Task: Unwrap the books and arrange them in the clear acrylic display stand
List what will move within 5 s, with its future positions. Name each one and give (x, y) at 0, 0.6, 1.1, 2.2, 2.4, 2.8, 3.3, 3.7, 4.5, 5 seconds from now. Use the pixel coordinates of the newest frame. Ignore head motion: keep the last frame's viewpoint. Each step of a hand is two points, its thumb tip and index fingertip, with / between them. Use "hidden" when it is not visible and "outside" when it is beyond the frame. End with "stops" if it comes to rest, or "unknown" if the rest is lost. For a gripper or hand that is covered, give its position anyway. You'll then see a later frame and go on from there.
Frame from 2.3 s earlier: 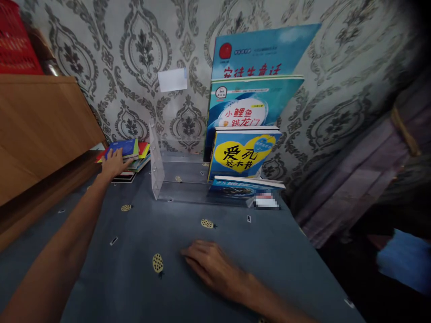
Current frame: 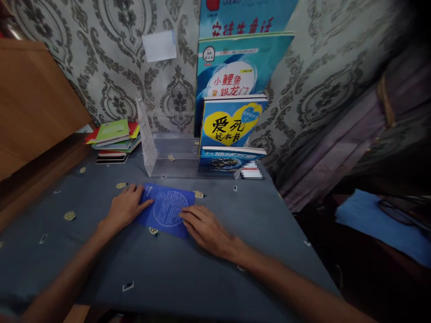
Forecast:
thin dark blue booklet: (165, 210) (196, 212) (196, 214) (193, 213) (192, 213) (195, 214) (199, 214) (198, 214) (199, 210) (204, 192)
left hand: (152, 199)/(144, 194) (185, 207)/(192, 200) (185, 205)/(183, 193) (191, 203)/(178, 193) (190, 202)/(177, 194) (192, 210)/(195, 202) (190, 210)/(190, 197) (190, 239)/(196, 213) (178, 223)/(196, 218) (185, 193)/(189, 192)
right hand: (184, 222)/(176, 217) (189, 223)/(186, 205) (206, 216)/(206, 200) (198, 246)/(195, 214) (202, 239)/(198, 212) (204, 226)/(199, 209) (214, 208)/(210, 204) (214, 209)/(209, 202) (217, 202)/(213, 213) (247, 188)/(224, 196)

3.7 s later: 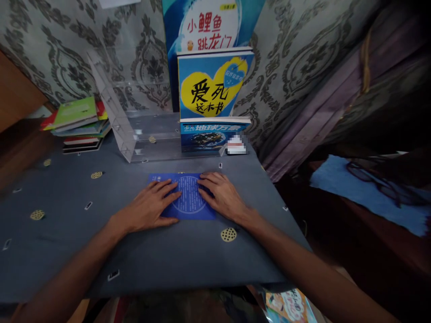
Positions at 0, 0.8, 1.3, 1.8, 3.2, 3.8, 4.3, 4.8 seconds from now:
thin dark blue booklet: (182, 196) (182, 191) (181, 171) (196, 194) (195, 198) stops
left hand: (176, 220)/(182, 194) (163, 207)/(181, 199) (161, 175)/(169, 173) (169, 185)/(167, 172) (180, 195)/(185, 186) (177, 177)/(185, 174) stops
right hand: (199, 188)/(194, 182) (200, 181)/(198, 192) (230, 162)/(207, 174) (205, 181)/(209, 184) (204, 177)/(197, 167) (204, 179)/(197, 169) (207, 194)/(199, 188) (191, 228)/(182, 223)

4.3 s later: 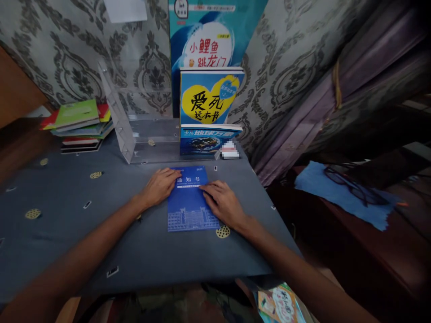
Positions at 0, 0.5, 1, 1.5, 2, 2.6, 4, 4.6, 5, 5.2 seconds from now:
thin dark blue booklet: (191, 197) (190, 197) (190, 197) (189, 198) (192, 199) (192, 195) (207, 131) (203, 136) stops
left hand: (175, 179)/(183, 177) (176, 180)/(183, 177) (175, 181)/(182, 177) (176, 179)/(182, 174) (179, 174)/(172, 170) (181, 160)/(173, 155) (185, 130)/(186, 133) (183, 140)/(184, 140) (181, 142)/(180, 142) (181, 143)/(179, 144)
right hand: (204, 193)/(196, 188) (189, 224)/(180, 220) (196, 240)/(186, 235) (197, 196)/(192, 187) (195, 185)/(193, 171) (203, 180)/(203, 174) (230, 125)/(221, 127) (225, 137)/(220, 141) (223, 140)/(218, 140) (222, 140)/(220, 136)

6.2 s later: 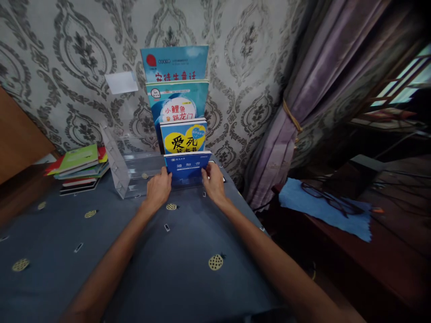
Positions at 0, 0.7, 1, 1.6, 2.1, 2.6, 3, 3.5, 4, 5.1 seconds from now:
left hand: (170, 174)/(167, 174) (168, 171)/(168, 172) (169, 170)/(169, 173) (168, 168)/(168, 174) (168, 169)/(168, 172) (168, 167)/(167, 169) (168, 168)/(167, 169) (169, 169)/(167, 170) (167, 169)/(167, 171) (158, 169)/(161, 169)
right hand: (203, 169)/(202, 168) (203, 167)/(202, 168) (205, 159)/(203, 167) (204, 155)/(207, 167) (204, 155)/(203, 162) (204, 155)/(203, 158) (204, 157)/(206, 160) (202, 158)/(204, 163) (203, 161)/(204, 164) (178, 209)/(176, 209)

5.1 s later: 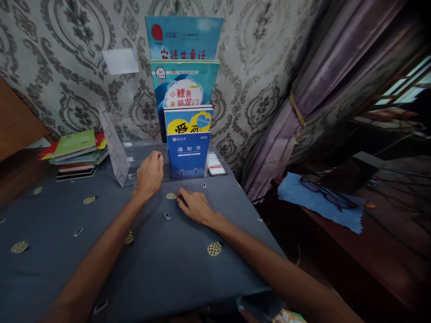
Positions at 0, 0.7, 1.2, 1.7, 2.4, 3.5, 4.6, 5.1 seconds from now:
left hand: (160, 157)/(162, 157) (159, 184)/(162, 184) (160, 185)/(163, 185) (161, 185)/(163, 186) (161, 186)/(164, 186) (162, 186)/(165, 187) (89, 153)/(74, 144) (81, 150)/(79, 152)
right hand: (179, 198)/(177, 198) (185, 199)/(183, 202) (185, 204)/(180, 201) (184, 210)/(178, 207) (182, 212)/(177, 211) (178, 216)/(175, 220) (189, 200)/(193, 211) (189, 201)/(192, 212)

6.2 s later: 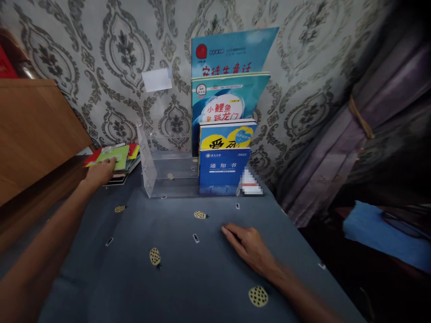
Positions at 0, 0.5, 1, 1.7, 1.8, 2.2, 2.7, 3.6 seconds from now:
lime green book: (111, 159) (107, 174) (117, 199) (121, 204) (121, 208) (124, 221) (149, 237) (202, 238)
left hand: (111, 167)/(115, 160) (110, 185)/(114, 172) (125, 211)/(123, 196) (122, 187)/(121, 184) (122, 189)/(121, 186) (123, 198)/(120, 199) (135, 215)/(131, 216) (173, 226)/(172, 212)
right hand: (222, 229)/(225, 242) (222, 230)/(223, 241) (221, 230)/(223, 242) (221, 230)/(223, 242) (222, 231)/(222, 242) (221, 231)/(224, 244) (222, 231)/(225, 243) (227, 227)/(223, 224)

